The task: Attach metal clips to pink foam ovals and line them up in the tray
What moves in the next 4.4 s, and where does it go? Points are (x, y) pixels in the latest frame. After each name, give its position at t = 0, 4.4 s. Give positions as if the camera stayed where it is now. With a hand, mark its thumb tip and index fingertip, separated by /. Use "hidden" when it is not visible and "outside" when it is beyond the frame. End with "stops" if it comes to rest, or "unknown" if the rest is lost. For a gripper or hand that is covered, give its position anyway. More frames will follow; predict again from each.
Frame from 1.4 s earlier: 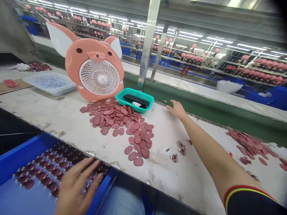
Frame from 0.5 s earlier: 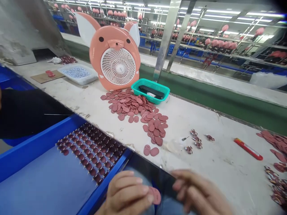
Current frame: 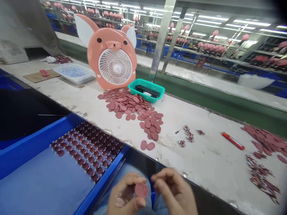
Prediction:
right hand: (163, 175)/(162, 176) (179, 143)/(184, 138)

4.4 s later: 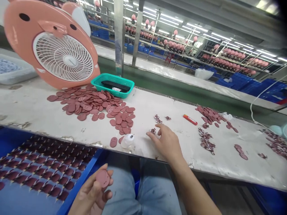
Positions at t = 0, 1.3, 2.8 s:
pink foam oval: hidden (106, 196) (89, 213)
small metal clip: (153, 131) (110, 197) outside
right hand: (147, 134)/(152, 128) (125, 196)/(118, 191) (121, 210)/(113, 180)

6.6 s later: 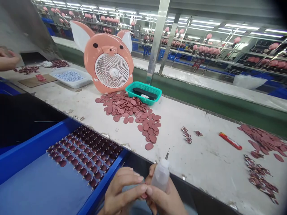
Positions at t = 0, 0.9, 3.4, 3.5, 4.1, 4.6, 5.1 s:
pink foam oval: (143, 192) (138, 189) hidden hidden hidden (152, 197) (149, 200)
small metal clip: (198, 133) (198, 133) (198, 133) (198, 133) (209, 131) (161, 192) (153, 199)
translucent glue bottle: (161, 176) hidden (179, 151) (177, 151) stops
left hand: (140, 193)/(145, 187) (139, 188)/(140, 174) unknown

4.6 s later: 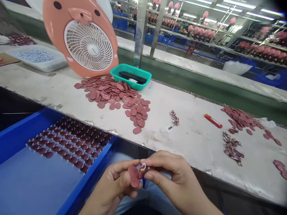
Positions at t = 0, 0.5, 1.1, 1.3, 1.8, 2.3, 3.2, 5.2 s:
pink foam oval: (134, 176) (130, 179) (129, 181) (129, 182) (131, 181) (131, 179) (129, 178) (45, 163)
small metal clip: (143, 170) (135, 178) (133, 181) (133, 183) (134, 183) (134, 182) (133, 179) (43, 162)
left hand: (134, 173)/(139, 164) (131, 174)/(136, 167) (128, 173)/(133, 171) (127, 176)/(133, 173) (128, 173)/(134, 171) (131, 171)/(138, 170) (132, 172)/(135, 168) (52, 160)/(48, 161)
right hand: (143, 173)/(137, 165) (137, 182)/(129, 179) (136, 185)/(127, 185) (135, 187)/(123, 189) (136, 185)/(127, 191) (137, 186)/(129, 187) (135, 182)/(127, 184) unknown

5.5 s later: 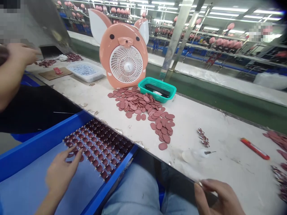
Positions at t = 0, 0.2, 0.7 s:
pink foam oval: (163, 146) (163, 146) (166, 175)
translucent glue bottle: (193, 156) (193, 156) (198, 178)
left hand: (84, 149)/(80, 146) (130, 153)/(130, 144) (165, 174)/(165, 168)
right hand: (196, 180)/(207, 173) (188, 165)/(205, 153) (182, 180)/(183, 172)

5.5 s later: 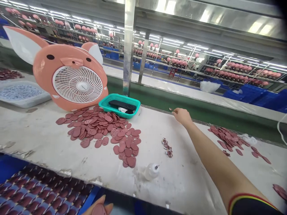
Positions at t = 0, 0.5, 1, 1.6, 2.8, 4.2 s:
small metal clip: (171, 110) (180, 110) outside outside outside outside
right hand: (172, 112)/(174, 111) (179, 110)/(179, 111) outside outside outside outside

